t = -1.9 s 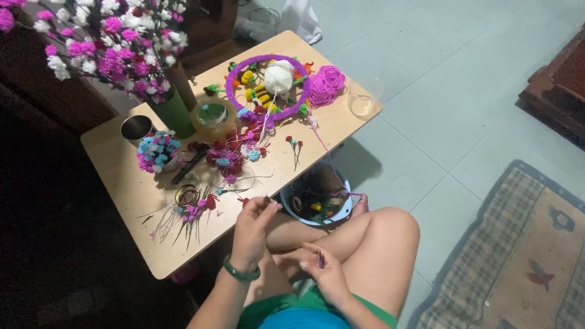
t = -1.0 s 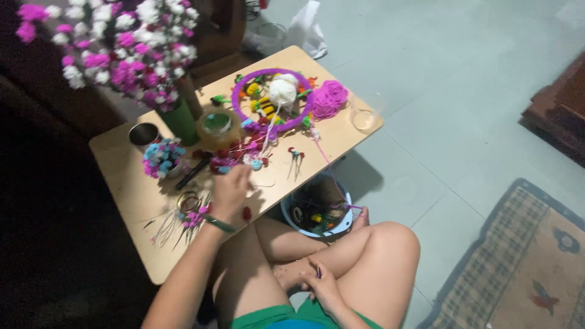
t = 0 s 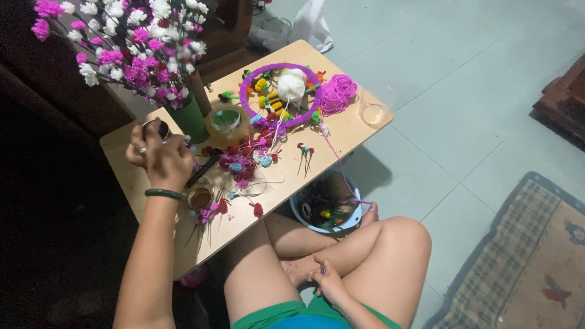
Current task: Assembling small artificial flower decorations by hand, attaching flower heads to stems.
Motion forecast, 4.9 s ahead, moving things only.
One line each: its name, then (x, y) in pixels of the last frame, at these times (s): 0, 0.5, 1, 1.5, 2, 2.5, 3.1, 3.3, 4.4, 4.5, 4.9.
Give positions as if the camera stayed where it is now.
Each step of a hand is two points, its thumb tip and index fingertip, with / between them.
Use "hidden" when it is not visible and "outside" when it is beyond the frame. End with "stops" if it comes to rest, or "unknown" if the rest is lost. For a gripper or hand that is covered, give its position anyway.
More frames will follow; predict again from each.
purple thread snips: (322, 269) (344, 251) (340, 244) (333, 251) (333, 252) (334, 249) (324, 246) (321, 248) (325, 257) (325, 258) (322, 253)
small blue flower on wire stem: hidden (269, 204) (310, 225) (305, 237) (301, 236) (283, 218) (306, 238) (309, 241) (313, 249) stops
left hand: (180, 147)/(183, 145) (270, 210)/(272, 201) (275, 224)/(270, 205) (305, 246)/(309, 237) (298, 242)/(301, 237) (280, 222)/(280, 220) (303, 243)/(309, 238) (306, 245)/(310, 240) (311, 253)/(313, 259) stops
right hand: (314, 274)/(315, 258) (321, 249)/(330, 223) (323, 243)/(322, 240) (315, 256)/(317, 251) (321, 255)/(319, 233) (325, 254)/(321, 237) (321, 256)/(321, 238) (319, 257)/(318, 242) (319, 260)/(318, 250) (318, 261)/(317, 251) (326, 258)/(321, 247)

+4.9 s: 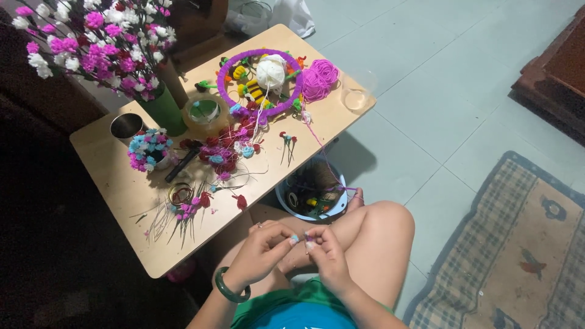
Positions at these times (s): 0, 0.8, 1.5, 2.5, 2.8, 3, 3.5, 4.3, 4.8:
purple thread snips: (308, 241) (313, 250) (308, 255) (307, 247) (305, 254) (303, 258) (302, 261) (297, 277) (314, 238)
small blue flower on wire stem: (295, 239) (292, 232) (288, 235) (293, 242) (289, 248) (285, 252) (268, 242) (277, 251) (282, 213)
left hand: (292, 243)/(295, 245) (287, 243)/(293, 235) (285, 240)/(289, 236) (290, 247)/(293, 244) (286, 256)/(288, 251) (283, 260)/(285, 256) (268, 248)/(271, 246) (277, 252)/(278, 239) (238, 247)/(226, 225)
right hand: (312, 246)/(307, 235) (297, 253)/(295, 252) (313, 243)/(299, 237) (301, 251)/(300, 243) (298, 259)/(297, 250) (296, 261)/(293, 255) (291, 267)/(287, 250) (284, 280)/(288, 285) (299, 240)/(298, 239)

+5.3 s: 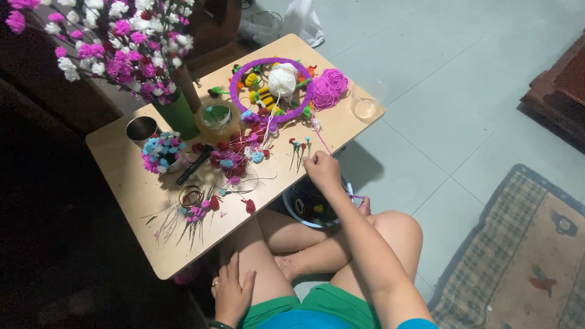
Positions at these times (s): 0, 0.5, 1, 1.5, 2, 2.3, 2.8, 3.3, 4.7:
purple thread snips: (343, 249) (364, 252) (384, 255) (386, 254) (346, 249) (319, 246) (319, 272) (322, 274) (310, 248)
small white flower on wire stem: hidden hidden hidden hidden (241, 184) (296, 221) (295, 216) (298, 225) (299, 236)
left hand: (253, 275)/(235, 255) (218, 293)/(218, 317) (148, 226)/(147, 189) (156, 150)/(154, 152) (237, 188)/(235, 183) (289, 224)/(291, 219) (292, 231)/(296, 227) (295, 233)/(299, 227) (296, 242)/(300, 238)
right hand: (307, 159)/(316, 168) (347, 200)/(346, 199) (389, 227)/(378, 203) (393, 224)/(370, 213) (323, 249)/(312, 224) (302, 249)/(299, 240) (305, 240)/(306, 242) (306, 251)/(308, 251) (308, 252)/(307, 243)

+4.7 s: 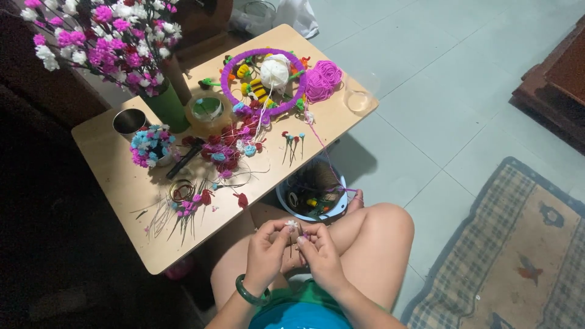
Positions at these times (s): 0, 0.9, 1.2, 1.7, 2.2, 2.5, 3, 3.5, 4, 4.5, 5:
purple thread snips: (303, 237) (303, 239) (302, 240) (301, 244) (305, 248) (307, 250) (300, 253) (306, 254) (305, 254) (313, 257) (312, 248)
small white flower on wire stem: (292, 225) (293, 235) (293, 236) (291, 241) (293, 243) (294, 246) (292, 250) (291, 253) (291, 254) (291, 237) (291, 231)
left hand: (289, 231)/(293, 227) (291, 240)/(295, 239) (291, 243)/(294, 242) (287, 247)/(289, 249) (287, 250)/(289, 252) (287, 254)/(287, 256) (287, 258)/(284, 260) (289, 260)/(283, 261) (289, 259)/(282, 259) (288, 241)/(290, 240) (284, 237)/(282, 215)
right hand: (301, 241)/(300, 232) (301, 244)/(300, 238) (302, 246)/(301, 240) (299, 250)/(299, 246) (302, 255)/(301, 245) (302, 255)/(303, 249) (301, 259)/(300, 255) (300, 260)/(300, 253) (298, 259)/(297, 254) (319, 262)/(311, 253) (297, 250)/(296, 253)

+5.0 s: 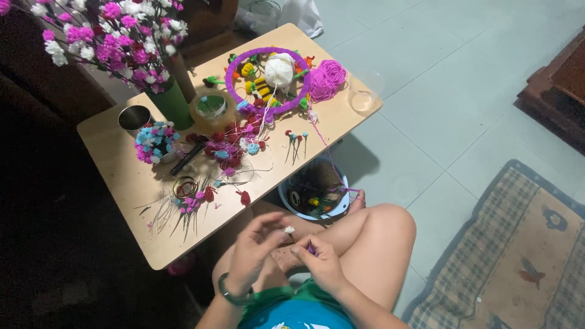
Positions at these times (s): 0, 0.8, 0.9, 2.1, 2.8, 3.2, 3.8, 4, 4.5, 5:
purple thread snips: (311, 249) (306, 258) (308, 260) (311, 254) (311, 252) (310, 252) (302, 249) stops
small white flower on wire stem: (290, 231) (283, 248) (284, 250) (287, 236) (290, 235) (288, 238) (291, 241) (292, 243) (295, 246) (295, 247)
left hand: (283, 238)/(281, 215) (292, 263)/(292, 237) (292, 254)/(301, 247) (282, 242)/(285, 235) (284, 241)/(293, 230) (289, 245)/(290, 240) (290, 246)/(293, 244) (291, 250)/(294, 246) (293, 252)/(295, 249) (293, 255)/(295, 253)
right hand: (296, 251)/(295, 253) (291, 261)/(287, 262) (293, 263)/(289, 264) (294, 256)/(292, 255) (295, 253)/(293, 256) (295, 256)/(294, 259) (303, 253)/(298, 245) (304, 253)/(301, 246) (302, 256)/(300, 244) (303, 255)/(301, 249)

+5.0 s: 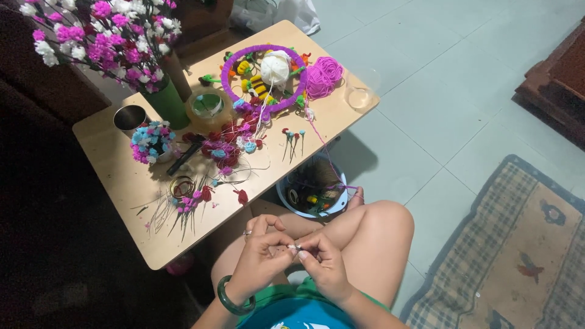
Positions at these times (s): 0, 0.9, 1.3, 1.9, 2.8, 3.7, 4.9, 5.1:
purple thread snips: (303, 249) (306, 251) (312, 249) (313, 247) (306, 242) (306, 246) (313, 244) (316, 249)
small white flower on wire stem: (294, 247) (292, 250) (287, 231) (297, 231) (296, 234) (300, 243) (296, 241) (294, 235)
left hand: (292, 255)/(295, 253) (293, 255)/(291, 255) (287, 238)/(290, 235) (297, 241)/(299, 232) (293, 239)/(296, 238) (296, 250)/(298, 249) (295, 246)/(293, 245) (294, 243)/(296, 238)
right hand: (302, 255)/(300, 249) (307, 252)/(304, 245) (299, 253)/(297, 247) (300, 248)/(297, 248) (307, 249)/(303, 236) (306, 253)/(305, 242) (314, 246)/(309, 238) (297, 258)/(299, 240)

